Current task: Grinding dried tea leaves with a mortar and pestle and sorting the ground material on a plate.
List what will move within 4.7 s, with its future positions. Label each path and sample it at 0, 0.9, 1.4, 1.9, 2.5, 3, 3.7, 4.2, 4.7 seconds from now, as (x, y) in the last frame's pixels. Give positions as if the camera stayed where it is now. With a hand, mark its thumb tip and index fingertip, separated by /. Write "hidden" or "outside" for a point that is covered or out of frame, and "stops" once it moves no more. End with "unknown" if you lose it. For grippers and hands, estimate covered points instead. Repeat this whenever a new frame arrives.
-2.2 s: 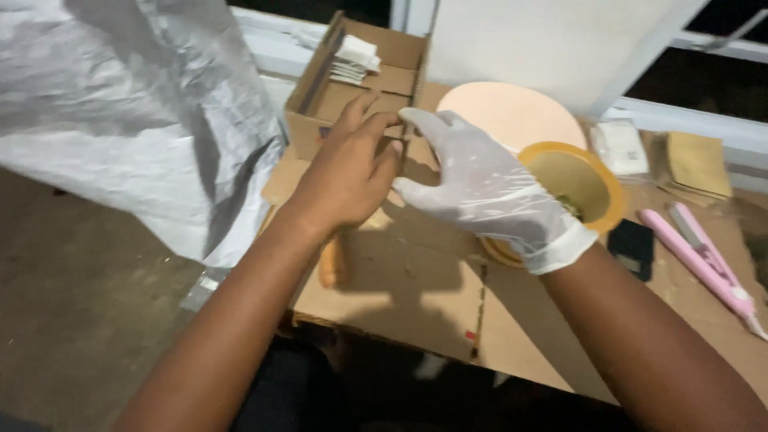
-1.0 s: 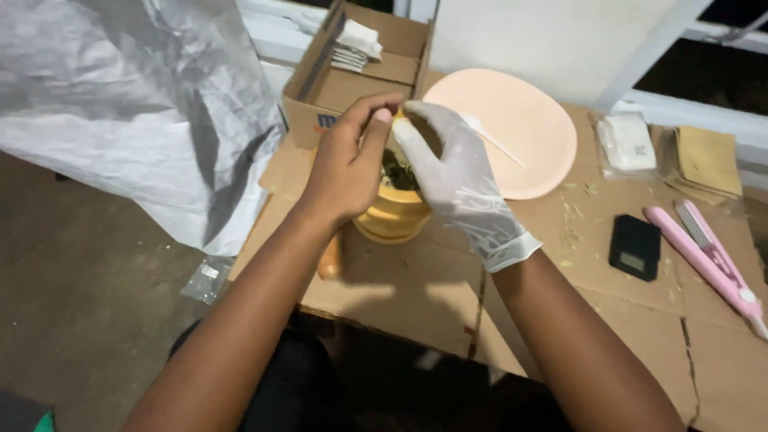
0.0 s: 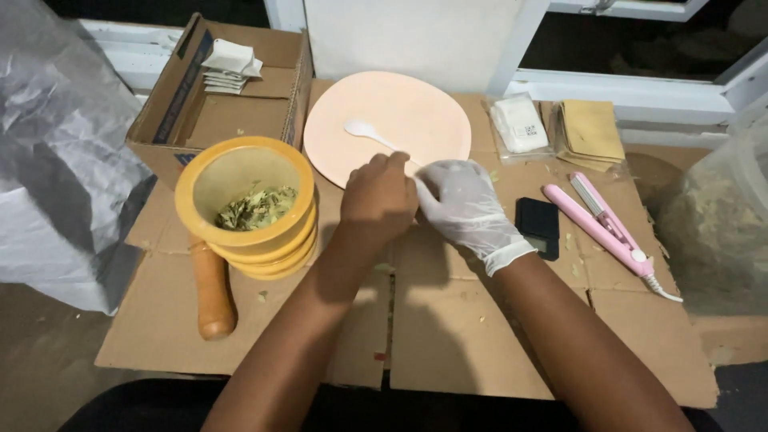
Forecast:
yellow wooden mortar: (250, 206) (250, 206) (250, 206) (250, 206) (250, 206) (250, 206) (282, 229) (287, 216) (288, 215)
pale pink plate: (388, 134) (408, 191) (422, 217) (423, 227) stops
white plastic spoon: (376, 137) (376, 137) (376, 137) (420, 221) (424, 203) hidden hidden hidden hidden
left hand: (405, 179)/(406, 159) (404, 171)/(387, 144) (411, 204)/(387, 185) (412, 224)/(410, 213) (411, 224)/(418, 192) (364, 199)/(388, 138) (198, 208)/(200, 152) (285, 252)/(189, 160) (283, 249)/(189, 161)
right hand: (409, 184)/(419, 189) (428, 178)/(449, 149) (443, 205)/(461, 182) (439, 238)/(454, 230) (450, 226)/(464, 220) (388, 171)/(374, 145) (223, 179)/(230, 176) (321, 158)/(318, 159) (357, 191)/(352, 191)

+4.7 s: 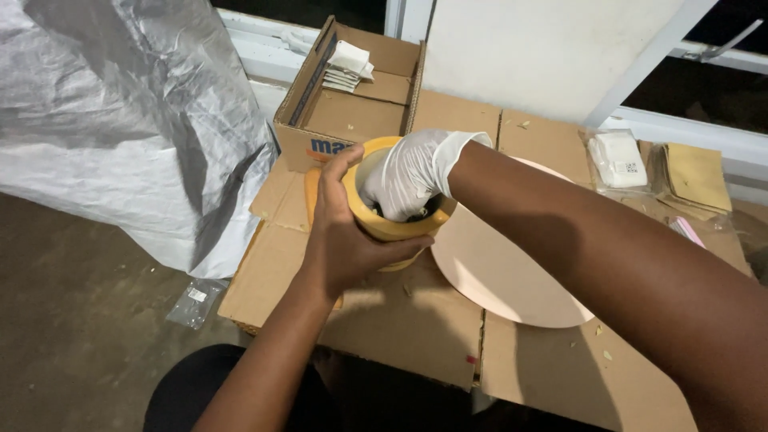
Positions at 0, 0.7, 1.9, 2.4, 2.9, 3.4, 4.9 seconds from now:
yellow wooden mortar: (394, 210) (397, 208) (402, 207) (404, 206) (403, 198) stops
clump of crushed green tea leaves: hidden (381, 207) (403, 186) (410, 173) (470, 127) (515, 198) (499, 246)
right hand: (455, 198)/(448, 198) (412, 188)/(399, 190) (418, 188)/(381, 189) (425, 170)/(403, 167) (474, 134)/(461, 121) (520, 201)/(496, 198) (506, 238)/(476, 232)

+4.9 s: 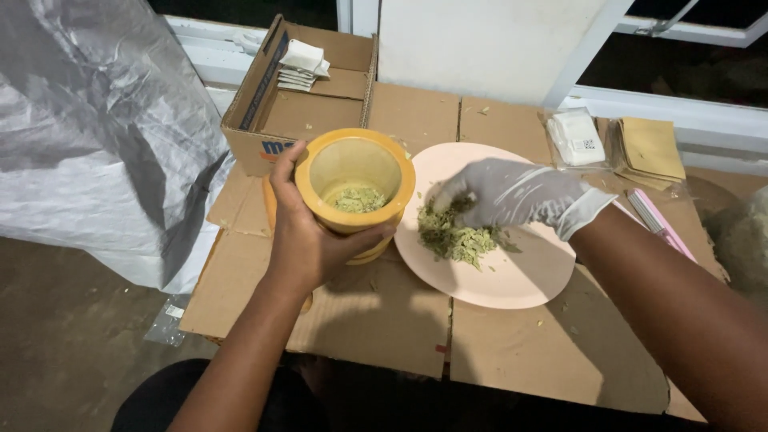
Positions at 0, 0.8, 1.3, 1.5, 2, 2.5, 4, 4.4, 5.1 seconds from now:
yellow wooden mortar: (354, 192) (351, 189) (353, 189) (354, 189) (357, 179) (450, 125) (466, 160) (474, 144) (467, 126)
left hand: (386, 229)/(300, 145) (378, 233)/(281, 138) (381, 233)/(281, 137) (383, 232)/(284, 133) (405, 231)/(317, 126) (444, 158)/(533, 152) (463, 217)/(519, 159) (470, 200)/(489, 108) (454, 187)/(537, 135)
right hand: (461, 223)/(434, 219) (370, 137)/(399, 130) (454, 176)/(452, 178) (438, 144)/(439, 146) (356, 184)/(336, 180) (503, 205)/(497, 181) (503, 203)/(479, 190) (563, 220)/(538, 193) (537, 230)/(526, 182)

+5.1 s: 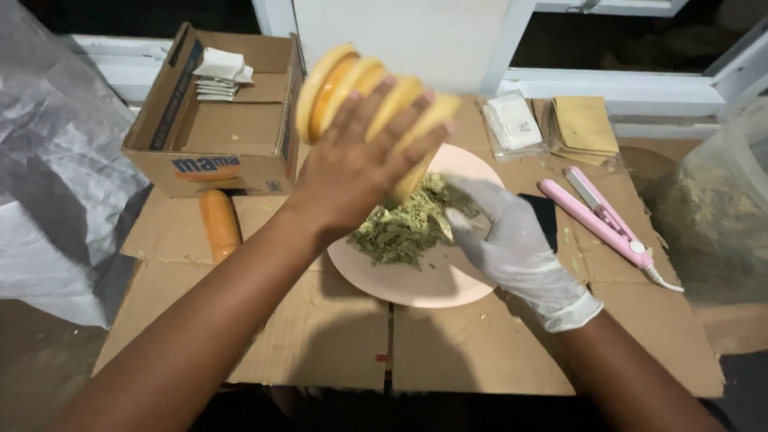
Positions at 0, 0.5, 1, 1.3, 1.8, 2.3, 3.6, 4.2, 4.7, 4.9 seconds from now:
yellow wooden mortar: (377, 122) (329, 137) (238, 196) (234, 198) (210, 200) (220, 198) (209, 202) stops
white plastic spoon: (388, 234) (388, 234) (388, 234) (388, 234) (388, 234) (388, 234) (388, 234) (416, 215) (432, 205) (437, 202)
left hand: (378, 187)/(446, 125) (370, 189)/(246, 85) (278, 222)/(156, 161) (264, 237)/(155, 154) (241, 239)/(80, 151) (50, 195)/(73, 127) (82, 202)/(125, 169) (360, 235)/(358, 194) (398, 173)/(408, 149) (392, 170)/(399, 151)
right hand: (459, 223)/(443, 175) (344, 222)/(390, 96) (245, 248)/(265, 141) (244, 257)/(260, 166) (231, 239)/(233, 156) (244, 153)/(245, 129) (229, 188)/(236, 159) (380, 178)/(386, 145) (446, 236)/(449, 219) (457, 228)/(459, 212)

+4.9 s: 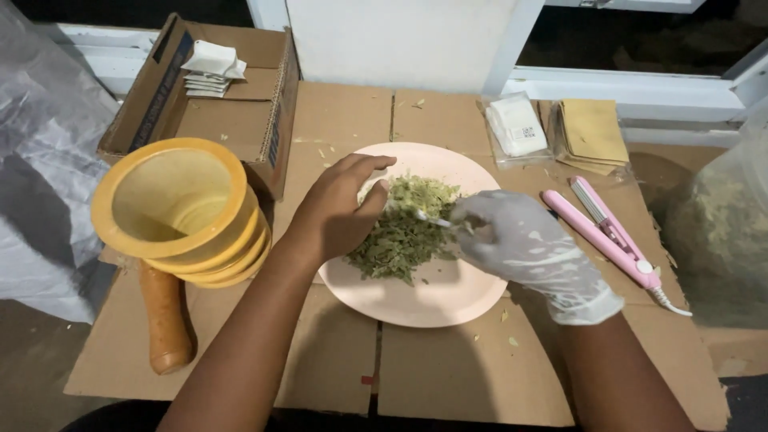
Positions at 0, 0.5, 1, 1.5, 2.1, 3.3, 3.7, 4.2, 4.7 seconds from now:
white plastic spoon: (430, 218) (425, 194) (437, 207) (388, 179) (345, 159) (328, 149) (332, 148) (348, 152) (335, 148)
clump of crushed green tea leaves: (404, 229) (404, 229) (404, 229) (404, 229) (389, 241) (398, 264) (394, 267) (388, 271) (391, 273)
left hand: (383, 182)/(392, 160) (378, 197)/(388, 163) (418, 222)/(426, 204) (398, 190)/(390, 178) (355, 157)/(362, 157) (338, 150)/(349, 145) (344, 153)/(352, 147) (359, 160)/(364, 151) (344, 153)/(349, 141)
right hand: (452, 244)/(455, 225) (465, 215)/(462, 204) (442, 214)/(441, 175) (432, 210)/(441, 159) (387, 210)/(375, 174) (415, 209)/(413, 174) (423, 218)/(391, 188) (397, 246)/(369, 216) (374, 219)/(350, 207)

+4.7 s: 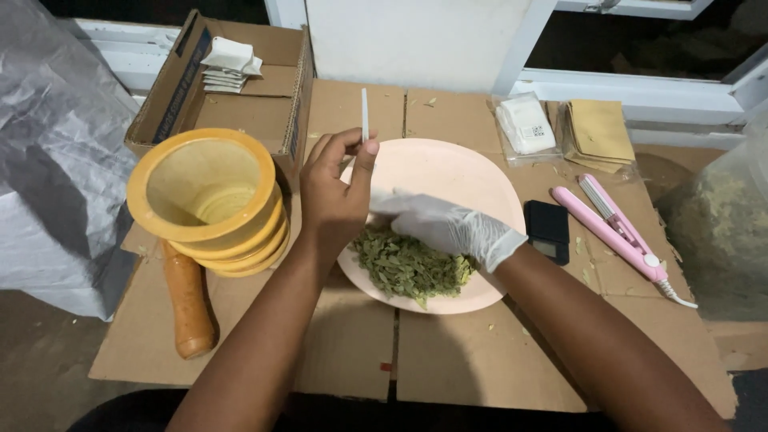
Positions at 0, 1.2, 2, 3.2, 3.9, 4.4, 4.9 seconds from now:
white plastic spoon: (365, 137) (420, 191) (408, 212) (420, 215) (420, 215) (420, 215) (439, 216)
clump of crushed green tea leaves: (410, 262) (427, 258) stops
left hand: (369, 143)/(372, 132) (406, 196)/(411, 179) (389, 200)/(389, 190) (430, 298)/(421, 194) (399, 278)/(400, 229) (425, 247)/(421, 219) (433, 227)/(436, 210)
right hand: (393, 209)/(368, 199) (451, 196)/(446, 185) (441, 211)/(433, 201) (449, 238)/(439, 228) (447, 237)/(444, 226) (450, 228)/(448, 222) (447, 217)/(448, 208)

